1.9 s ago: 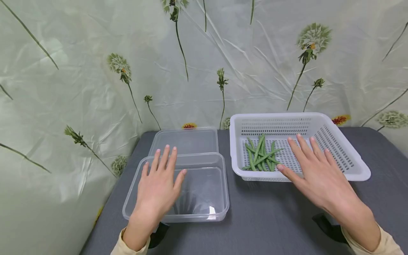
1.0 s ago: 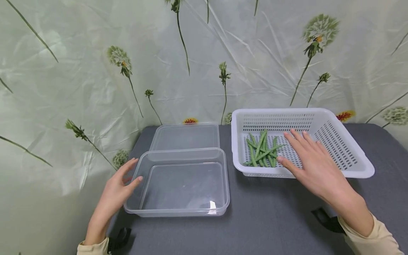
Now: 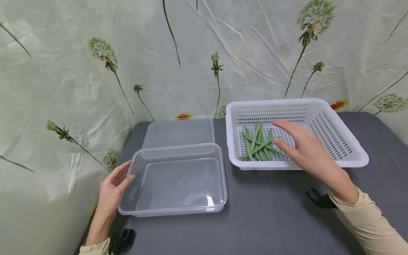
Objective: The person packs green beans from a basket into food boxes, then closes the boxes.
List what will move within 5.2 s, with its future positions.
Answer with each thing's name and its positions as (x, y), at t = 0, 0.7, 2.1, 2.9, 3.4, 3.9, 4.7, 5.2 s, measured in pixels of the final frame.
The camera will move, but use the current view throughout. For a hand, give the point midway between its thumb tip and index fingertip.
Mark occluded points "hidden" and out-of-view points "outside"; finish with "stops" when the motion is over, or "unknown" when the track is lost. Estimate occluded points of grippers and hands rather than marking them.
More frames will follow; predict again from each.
green bean: (261, 147) (261, 147) (258, 149) (261, 150) (261, 142) (261, 135) (264, 146) (264, 136)
right hand: (273, 133) (258, 145) (259, 146) (263, 149) (263, 142) (266, 136) (271, 145) (272, 142)

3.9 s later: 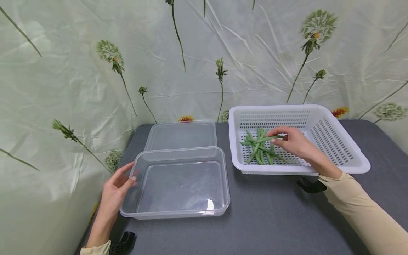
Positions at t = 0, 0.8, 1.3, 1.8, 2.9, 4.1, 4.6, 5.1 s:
green bean: (263, 140) (266, 150) (267, 140) (270, 126) (204, 174) (186, 195) stops
right hand: (269, 140) (274, 149) (275, 146) (270, 138) (201, 178) (243, 148) (267, 145) (271, 152)

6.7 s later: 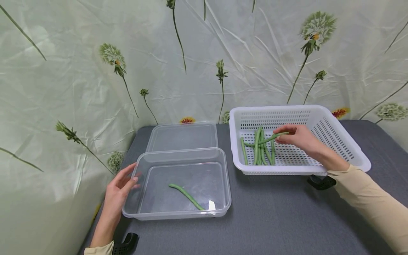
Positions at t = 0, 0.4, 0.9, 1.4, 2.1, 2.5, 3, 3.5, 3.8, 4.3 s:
green bean: (267, 140) (272, 136) (282, 136) (278, 127) (223, 153) (213, 173) (201, 177) stops
right hand: (275, 136) (277, 128) (283, 119) (284, 107) (220, 131) (200, 151) (206, 150) (235, 138) (250, 137) (268, 144)

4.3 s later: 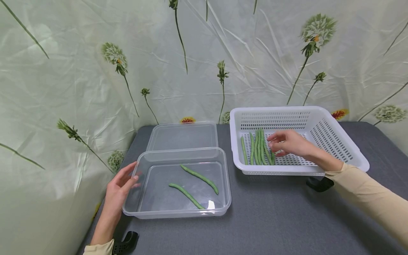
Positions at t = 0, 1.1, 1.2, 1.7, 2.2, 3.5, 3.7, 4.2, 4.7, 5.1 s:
green bean: (273, 154) (271, 149) (271, 149) (276, 139) (276, 130) (230, 146) (218, 155) (201, 176) (201, 191) (201, 191)
right hand: (268, 144) (272, 153) (270, 151) (274, 139) (276, 129) (228, 142) (216, 152) (197, 174) (196, 178) (212, 161)

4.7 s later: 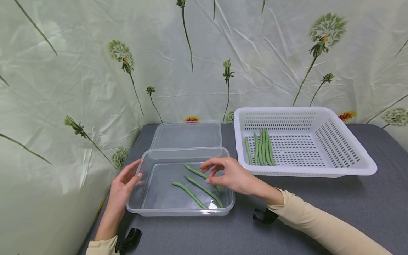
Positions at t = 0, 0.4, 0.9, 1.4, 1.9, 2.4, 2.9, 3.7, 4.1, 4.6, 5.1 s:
green bean: (270, 147) (270, 147) (270, 147) (270, 147) (270, 147) (270, 149) (268, 148) (267, 146) (269, 139) (273, 132) (274, 129)
right hand: (201, 177) (217, 160) (249, 138) (267, 143) (271, 147) (270, 146) (269, 147) (270, 144) (271, 134) (274, 128) (273, 127)

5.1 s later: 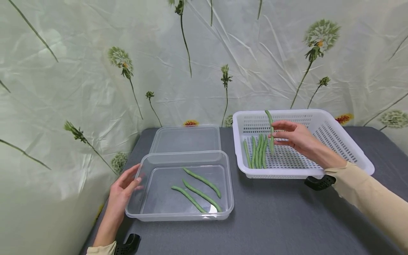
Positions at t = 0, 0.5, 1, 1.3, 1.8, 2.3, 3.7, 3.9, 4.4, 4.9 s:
green bean: (272, 132) (264, 131) (234, 157) (216, 170) (203, 180) (205, 188) stops
right hand: (271, 130) (262, 127) (230, 151) (210, 165) (197, 178) (202, 179) (263, 144) (265, 146) (263, 146) (257, 153)

